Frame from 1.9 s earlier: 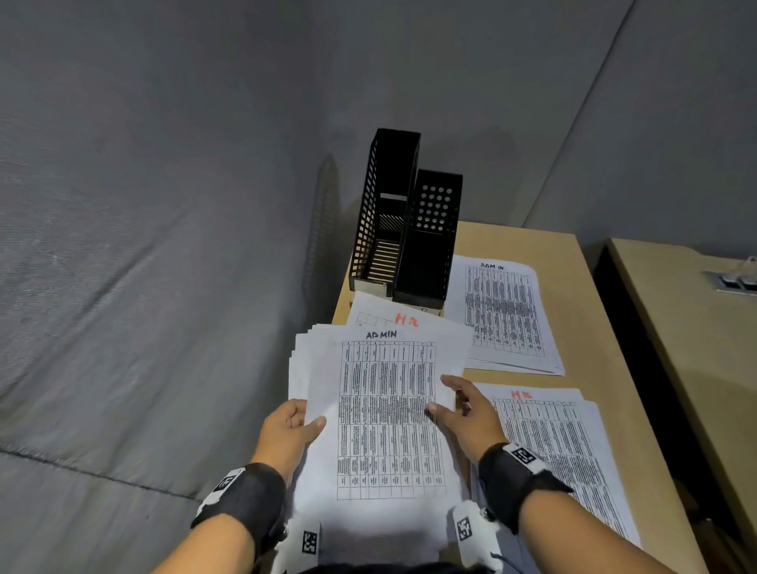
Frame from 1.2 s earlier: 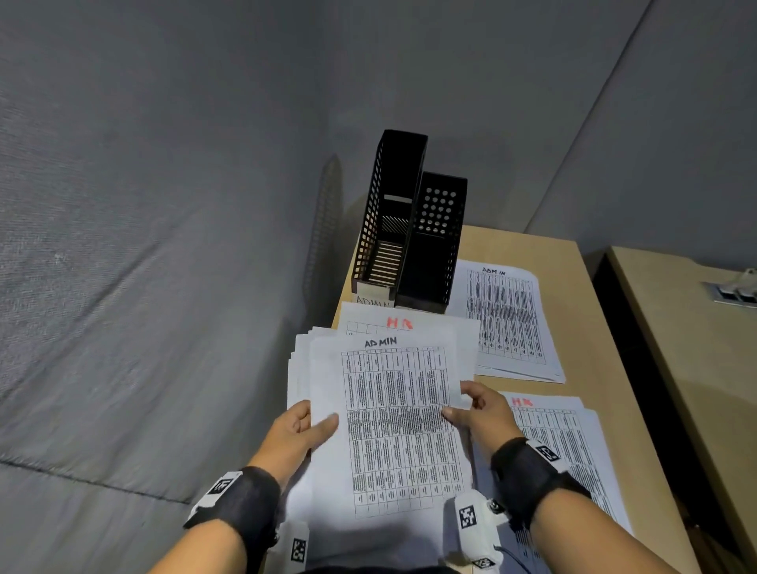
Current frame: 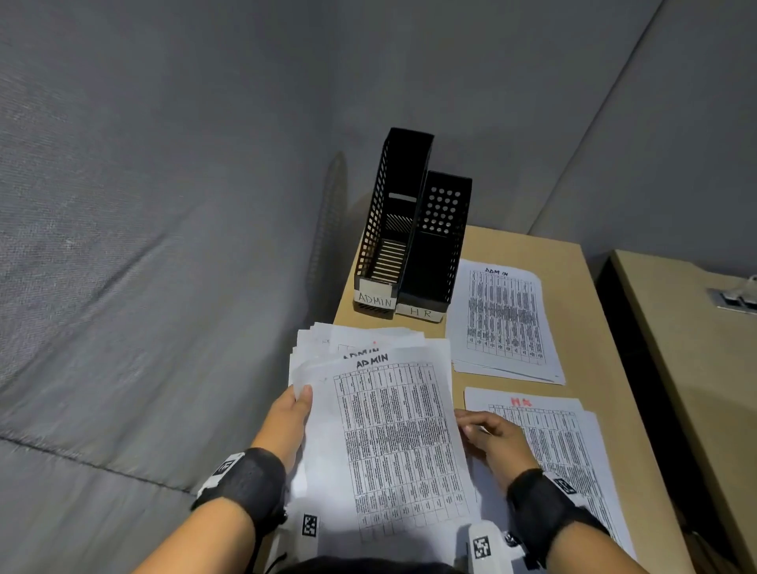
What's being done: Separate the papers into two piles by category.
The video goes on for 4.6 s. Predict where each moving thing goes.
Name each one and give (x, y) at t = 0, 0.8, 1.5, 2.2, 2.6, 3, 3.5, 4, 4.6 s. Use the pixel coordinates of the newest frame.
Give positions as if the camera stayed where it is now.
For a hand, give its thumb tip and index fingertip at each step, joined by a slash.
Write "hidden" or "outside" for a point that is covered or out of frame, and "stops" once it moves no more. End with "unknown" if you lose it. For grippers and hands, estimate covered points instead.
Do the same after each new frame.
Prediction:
printed sheets marked ADMIN: (390, 452) (450, 399) (517, 311) (501, 310) stops
printed sheets marked HR in red: hidden hidden (397, 462) (399, 459) (388, 473) (385, 473) (387, 464) (502, 474) (551, 463)
bunch of sheets marked ADMIN: hidden hidden hidden hidden hidden hidden (366, 355) (366, 355) (371, 411)
left hand: (311, 389)/(327, 379) (332, 416)/(333, 397) (330, 442)/(342, 433) (307, 426)/(325, 406) (324, 406)/(309, 372) (319, 401)/(309, 371) (319, 415)/(326, 405) (339, 421)/(302, 384) (310, 420)/(307, 389)
right hand: (466, 437)/(458, 425) (504, 438)/(499, 423) (547, 338)/(564, 319) (452, 429)/(448, 424) (448, 448)/(445, 438) (444, 449)/(438, 442) (441, 436)/(452, 413) (556, 428)/(560, 415) (479, 430)/(474, 408)

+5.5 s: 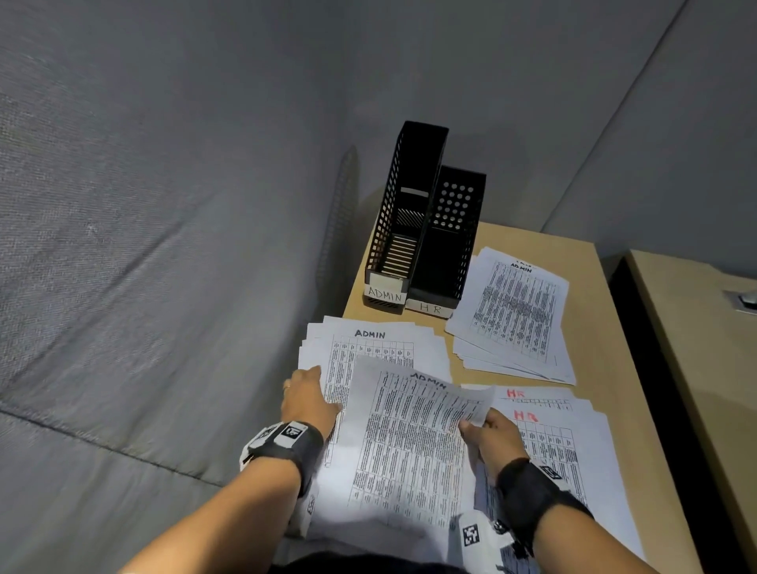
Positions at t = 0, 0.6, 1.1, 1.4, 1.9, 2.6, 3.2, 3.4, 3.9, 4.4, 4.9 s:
bunch of sheets marked ADMIN: (405, 456) (397, 459) (404, 449) (406, 461) (406, 464) (407, 453) (408, 462) (410, 460) (412, 467) (402, 466) (402, 471)
left hand: (341, 402)/(322, 373) (325, 397)/(322, 398) (332, 405)/(311, 415) (323, 412)/(334, 399) (331, 403)/(321, 376) (338, 407)/(324, 391) (341, 390)/(342, 389) (339, 394)/(336, 398) (331, 395)/(316, 401) (328, 403)/(329, 398) (348, 390)/(339, 398)
right hand: (463, 431)/(464, 413) (456, 433)/(457, 412) (461, 433)/(468, 412) (468, 441)/(467, 428) (457, 435)/(457, 417) (455, 419)/(461, 398) (465, 434)/(476, 420) (461, 431)/(476, 422) (471, 439)/(488, 422) (467, 443)/(460, 396) (458, 445)/(471, 433)

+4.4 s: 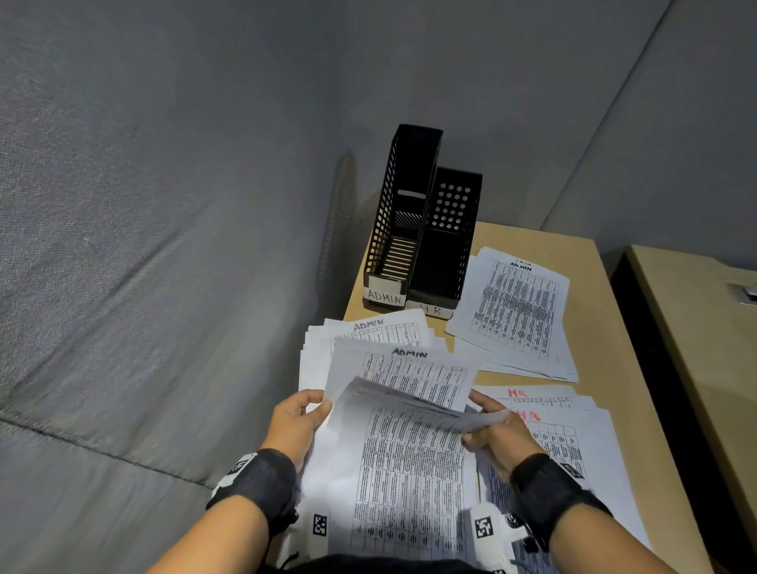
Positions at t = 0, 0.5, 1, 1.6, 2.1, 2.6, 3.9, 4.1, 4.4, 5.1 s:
bunch of sheets marked ADMIN: (405, 467) (404, 473) (413, 461) (404, 480) (406, 450) (534, 354) (507, 319) stops
bunch of sheets marked HR in red: hidden hidden hidden (398, 389) (398, 389) (398, 389) (414, 460) (402, 468) (389, 473) (387, 475)
left hand: (330, 407)/(330, 401) (349, 393)/(340, 401) (349, 397)/(335, 409) (340, 416)/(356, 398) (355, 410)/(358, 383) (360, 428)/(328, 385) (336, 424)/(307, 391) (315, 415)/(314, 397) (314, 434)/(329, 425) (333, 422)/(304, 393)
right hand: (469, 444)/(462, 396) (460, 446)/(472, 433) (460, 427)/(463, 396) (462, 449)/(463, 403) (450, 449)/(449, 422) (547, 402)/(565, 392) (459, 423)/(457, 407) (458, 431)/(457, 423) (444, 435)/(463, 422) (452, 440)/(453, 425)

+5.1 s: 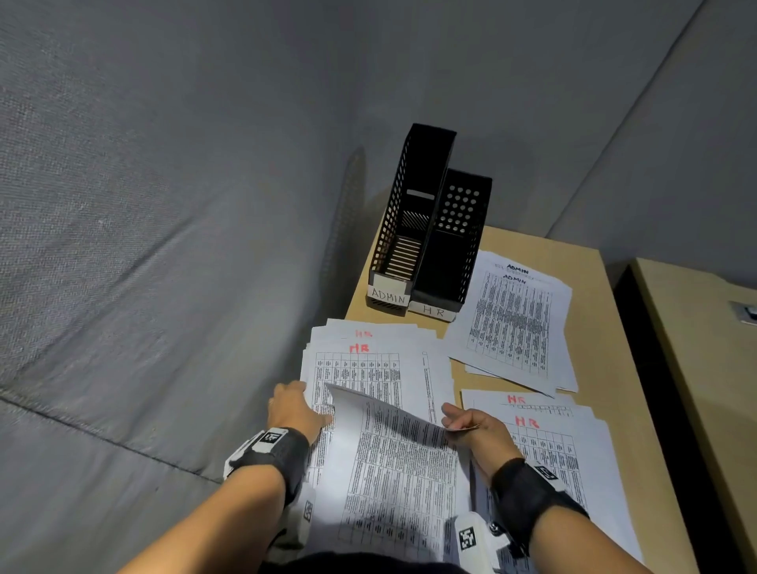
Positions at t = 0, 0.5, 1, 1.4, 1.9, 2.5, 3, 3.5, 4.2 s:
bunch of sheets marked HR in red: (390, 476) (392, 467) (397, 459) (403, 447) (404, 445) (407, 464) (400, 472) (398, 478) (406, 484)
left hand: (331, 419)/(303, 388) (312, 409)/(307, 404) (326, 421)/(320, 397) (333, 413)/(335, 395) (326, 401)/(328, 391) (316, 407)/(332, 382) (341, 403)/(322, 423) (341, 431)/(321, 426) (340, 449)/(333, 430)
right hand: (450, 443)/(453, 429) (441, 444)/(449, 428) (444, 422)/(445, 394) (448, 410)/(451, 385) (461, 403)/(462, 400) (473, 419)/(474, 406) (467, 430)/(469, 421) (462, 442)/(467, 437) (437, 458)/(442, 429)

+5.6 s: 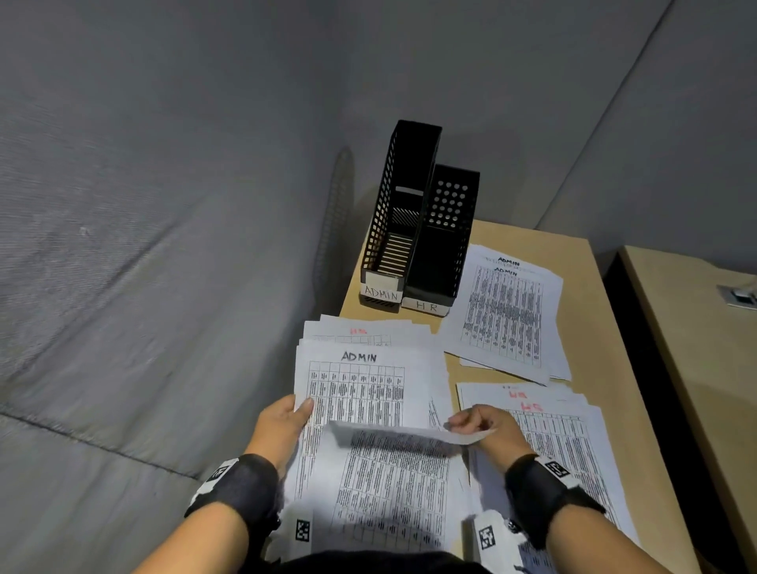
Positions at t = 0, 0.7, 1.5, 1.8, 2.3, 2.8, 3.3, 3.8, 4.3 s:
bunch of sheets marked ADMIN: (390, 479) (387, 471) (419, 434) (530, 339) (518, 305) (509, 310) stops
bunch of sheets marked HR in red: hidden hidden hidden (392, 432) (385, 434) (401, 436) (390, 452) (396, 482) (396, 482)
left hand: (312, 402)/(319, 400) (306, 399)/(315, 402) (342, 390)/(354, 397) (367, 426)/(334, 390) (327, 425)/(322, 390) (351, 417)/(330, 417) (315, 422)/(328, 405) (328, 434)/(308, 393) (295, 427)/(296, 426)
right hand: (460, 446)/(467, 434) (460, 460)/(457, 427) (451, 465)/(470, 446) (547, 371)/(559, 382) (554, 319)/(579, 318) (450, 403)/(460, 390) (459, 437)/(461, 423) (450, 450)/(449, 439) (445, 454)/(448, 440)

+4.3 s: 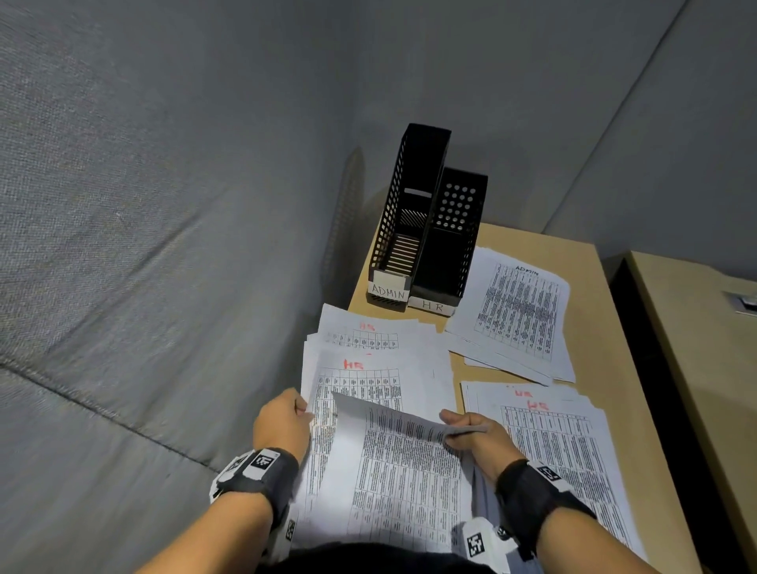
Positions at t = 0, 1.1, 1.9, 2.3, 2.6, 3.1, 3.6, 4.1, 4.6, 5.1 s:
bunch of sheets marked HR in red: (400, 476) (401, 481) (392, 452) (389, 449) (389, 450) (394, 456) (391, 456) (391, 460) (398, 471) (408, 455)
left hand: (302, 419)/(303, 418) (327, 410)/(322, 382) (313, 394)/(313, 396) (320, 398)/(318, 403) (319, 402)/(309, 393) (336, 398)/(338, 393) (338, 400)/(333, 397) (326, 366)/(341, 382) (336, 398)/(329, 376) (340, 406)/(324, 404)
right hand: (448, 449)/(451, 435) (463, 450)/(455, 413) (440, 432)/(437, 404) (435, 418)/(441, 382) (451, 417)/(446, 406) (453, 409)/(469, 379) (452, 410)/(454, 393) (462, 428)/(467, 417) (455, 436)/(450, 421) (462, 426)/(467, 395)

